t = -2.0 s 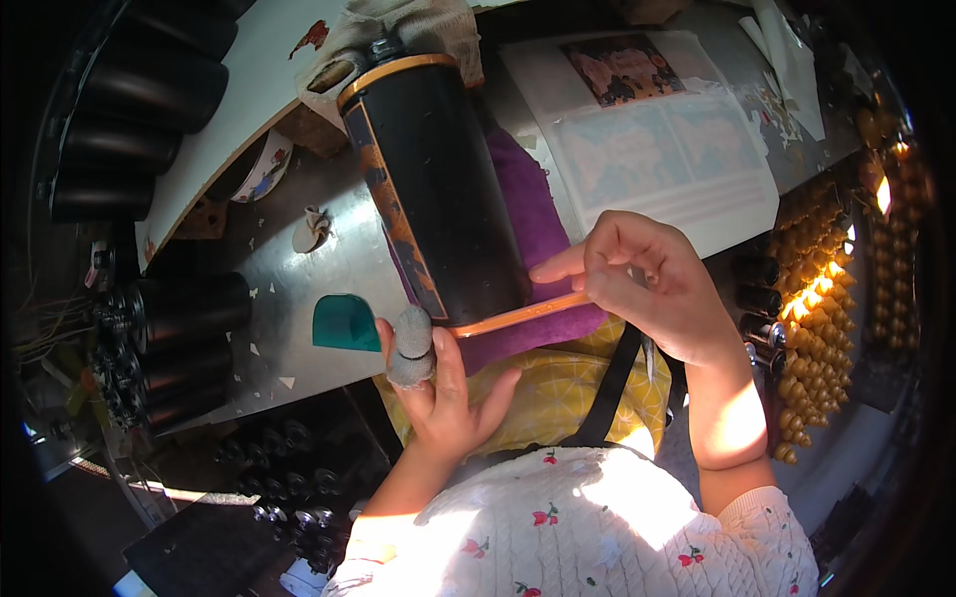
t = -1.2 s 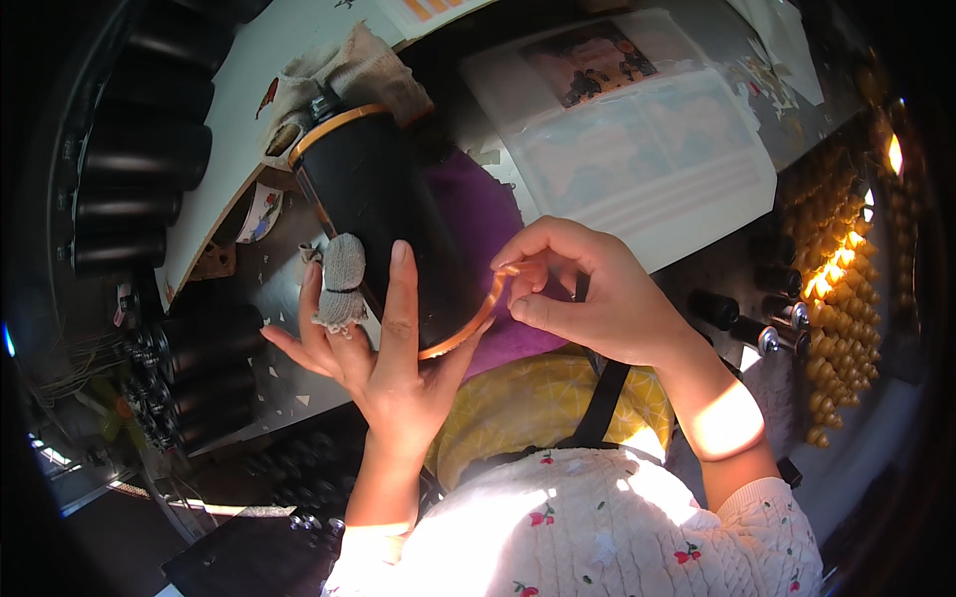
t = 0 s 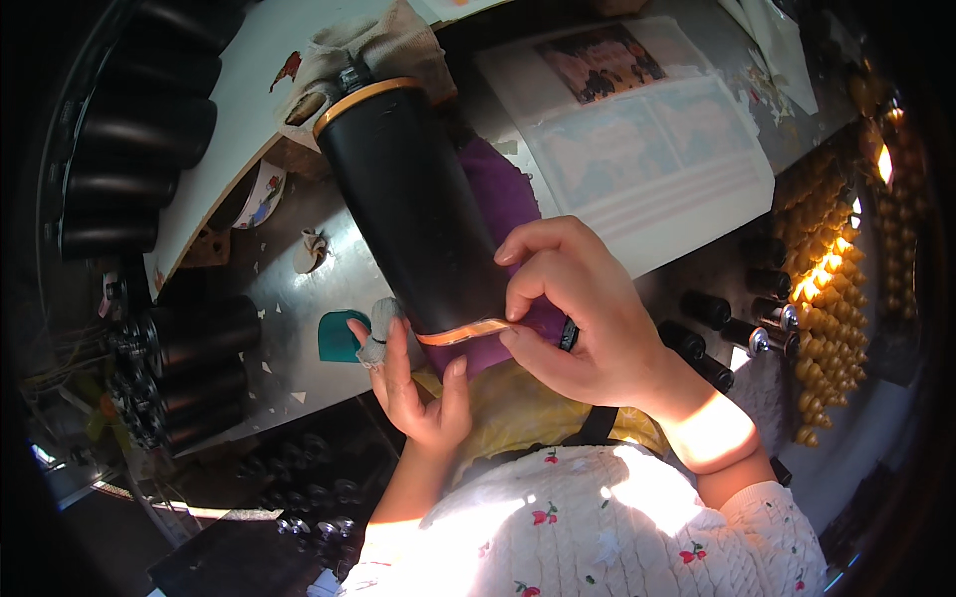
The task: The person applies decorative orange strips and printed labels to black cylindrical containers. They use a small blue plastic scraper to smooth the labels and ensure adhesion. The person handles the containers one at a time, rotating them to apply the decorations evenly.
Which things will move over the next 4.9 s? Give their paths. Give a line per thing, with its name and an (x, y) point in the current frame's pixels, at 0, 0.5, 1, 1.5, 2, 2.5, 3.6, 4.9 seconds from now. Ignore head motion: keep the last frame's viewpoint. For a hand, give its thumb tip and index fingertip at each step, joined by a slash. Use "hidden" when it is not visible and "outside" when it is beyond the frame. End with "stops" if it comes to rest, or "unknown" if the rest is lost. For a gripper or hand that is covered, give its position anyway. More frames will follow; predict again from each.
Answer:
black bottle with gold-patterned labels: (411, 209) (424, 206) (430, 202) (434, 200) (435, 202) (421, 206) (407, 209) (417, 207)
orange decorative strip: (463, 331) (482, 325) (471, 342) (488, 332) (486, 327) (497, 323) (471, 332) (472, 324)
left hand: (457, 358)/(390, 320) (496, 385)/(421, 340) (510, 381)/(427, 327) (516, 380)/(437, 329) (518, 383)/(429, 327) (542, 377)/(479, 335) (490, 320)/(382, 263) (468, 326)/(369, 257)
right hand: (521, 324)/(525, 302) (523, 312)/(536, 311) (509, 369)/(522, 361) (531, 337)/(548, 334) (535, 309)/(553, 312) (541, 303)/(548, 305) (527, 299)/(545, 293) (510, 321)/(505, 264)

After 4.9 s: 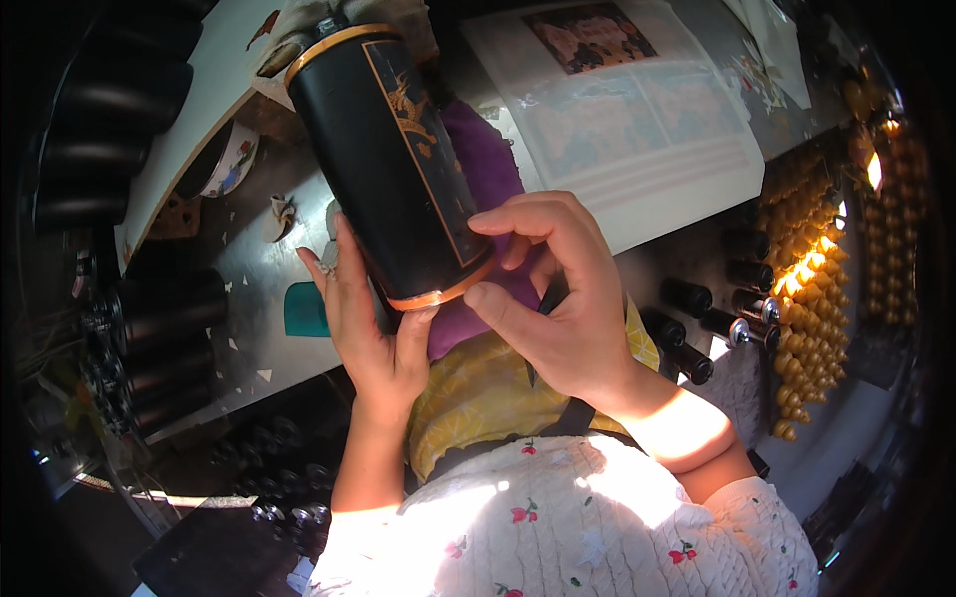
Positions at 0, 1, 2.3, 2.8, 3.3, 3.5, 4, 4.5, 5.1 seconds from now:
orange decorative strip: (444, 294) (457, 293) hidden hidden (475, 286) (473, 291) (478, 294) (471, 294) (463, 294)
left hand: (440, 297)/(337, 221) (444, 302)/(426, 301) (421, 301)/(395, 290) (422, 301)/(395, 287) (423, 302)/(396, 288) (427, 300)/(399, 286) (436, 298)/(404, 282) (428, 302)/(405, 284) (419, 309)/(391, 295)
right hand: (485, 291)/(481, 227) (487, 291)/(477, 283) (494, 302)/(464, 287) (493, 298)/(468, 286) (487, 291)/(470, 284) (491, 286)/(471, 279) (494, 290)/(479, 287) (489, 293)/(486, 254) (496, 334)/(479, 293)

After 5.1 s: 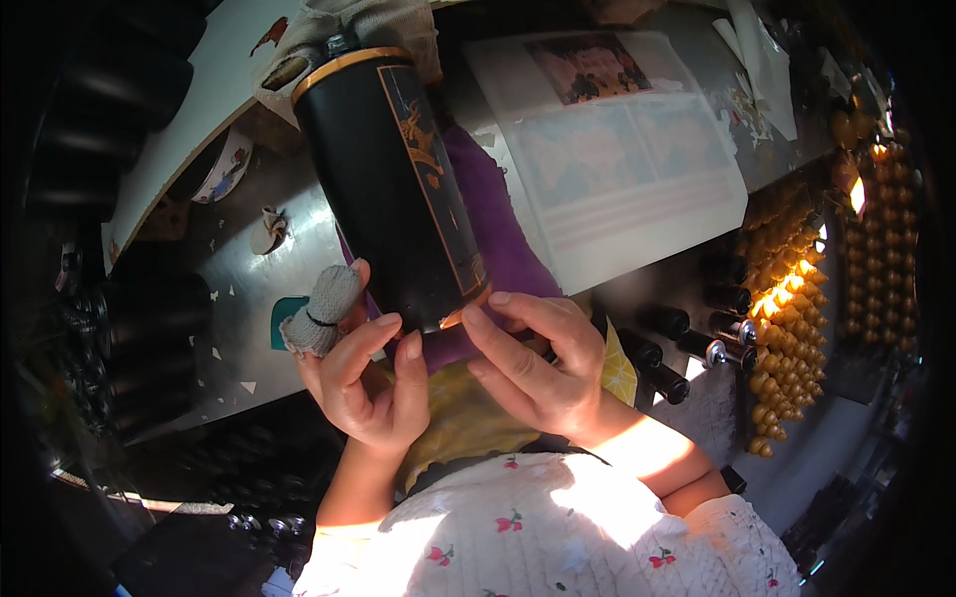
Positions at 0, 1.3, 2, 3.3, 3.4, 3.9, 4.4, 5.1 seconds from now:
left hand: (410, 331)/(384, 317) (422, 328)/(388, 295) (431, 323)/(400, 297) (435, 315)/(383, 286) (438, 312)/(390, 284) (433, 329)/(389, 292) (413, 356)/(359, 309) (467, 392)/(451, 358)
right hand: (482, 357)/(471, 319) (478, 354)/(464, 314) (476, 351)/(475, 298) (476, 351)/(481, 291) (479, 351)/(485, 290) (487, 339)/(480, 294) (489, 340)/(482, 294) (499, 339)/(487, 293)

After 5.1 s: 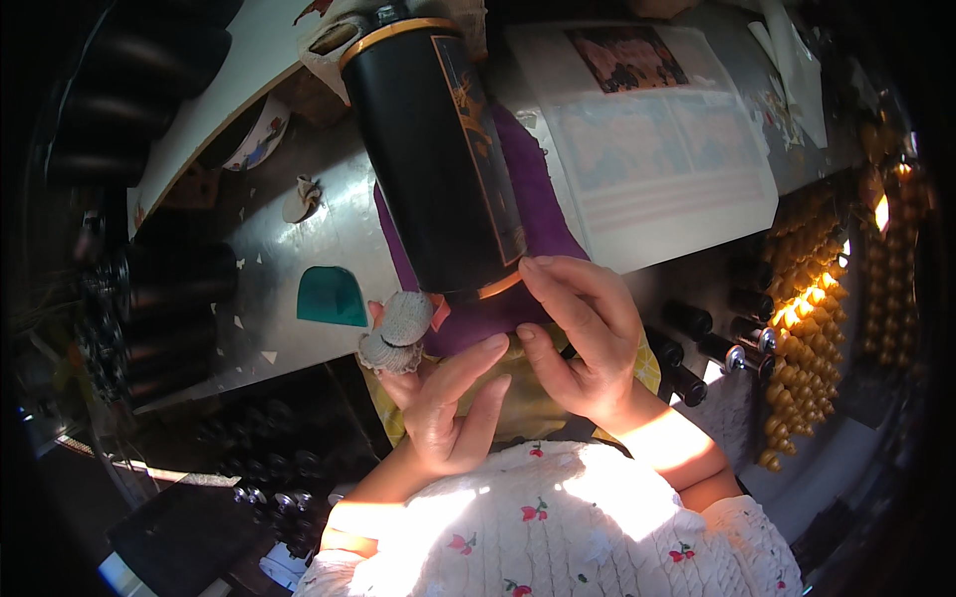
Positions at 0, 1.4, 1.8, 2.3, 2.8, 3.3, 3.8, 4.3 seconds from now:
orange decorative strip: (499, 285) (483, 296) stops
left hand: (495, 372)/(485, 333) (548, 419)/(473, 335) (537, 379)/(447, 296) (533, 382)/(427, 295) (543, 389)/(462, 300) (550, 386)/(472, 291) (534, 389)/(428, 292) (545, 383)/(470, 291)
right hand: (532, 319)/(526, 269) (537, 320)/(526, 269) (532, 320)/(524, 270) (528, 323)/(518, 278) (524, 326)/(517, 277) (524, 326)/(517, 278) (525, 325)/(512, 283) (517, 324)/(499, 292)

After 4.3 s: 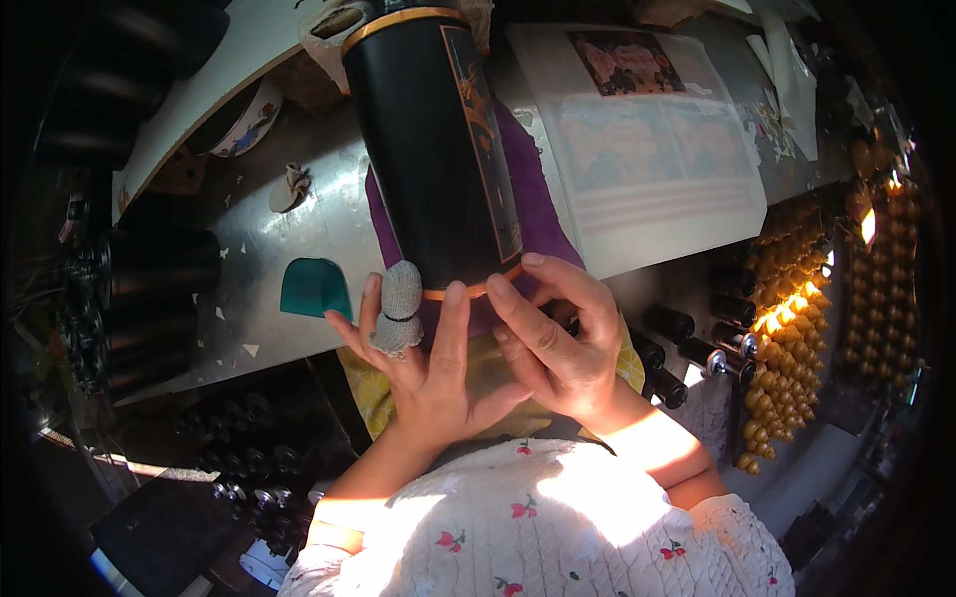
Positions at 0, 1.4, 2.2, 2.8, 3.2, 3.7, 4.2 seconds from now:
black bottle with gold-patterned labels: (436, 149) (425, 156) (407, 160) (400, 160) (407, 156) (421, 158) (523, 241)
orange decorative strip: (475, 290) (460, 290) (446, 300) (436, 299) (428, 299) (455, 284) hidden
blue plastic scraper: hidden (532, 264) (520, 250) (522, 246) (500, 271) hidden hidden
left hand: (533, 382)/(460, 288) (480, 284)/(363, 169) (462, 304)/(336, 187) (445, 305)/(352, 190) (471, 297)/(346, 174) (435, 154)/(367, 98) (479, 302)/(375, 157)
right hand: (505, 322)/(491, 289) (535, 269)/(555, 223) (524, 271)/(537, 223) (526, 267)/(540, 220) (500, 296)/(513, 242) (467, 403)/(453, 366) (685, 183)/(681, 103)

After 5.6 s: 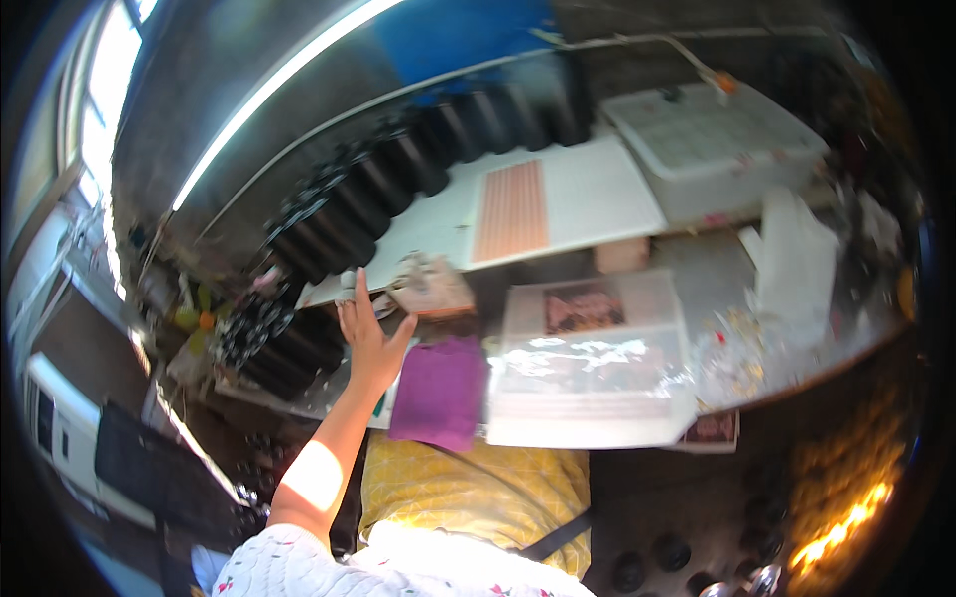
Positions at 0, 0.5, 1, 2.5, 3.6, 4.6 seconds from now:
blue plastic scraper: hidden hidden hidden (720, 337) (601, 355) (638, 397)
plain black bottle: (341, 239) (345, 210) (416, 355) (450, 352) (446, 349) (464, 355)
printed picture label: (584, 309) (584, 309) (584, 309) (690, 320) (604, 353) (638, 381)
white enamel bowl with floral pattern: (385, 305) (385, 305) (385, 305) (385, 305) (385, 305) (364, 327)
left hand: (410, 313)/(361, 269) (364, 225)/(322, 236) (427, 365)/(417, 318) (455, 431)/(414, 342) (431, 442)/(439, 400) (364, 362)/(358, 355)

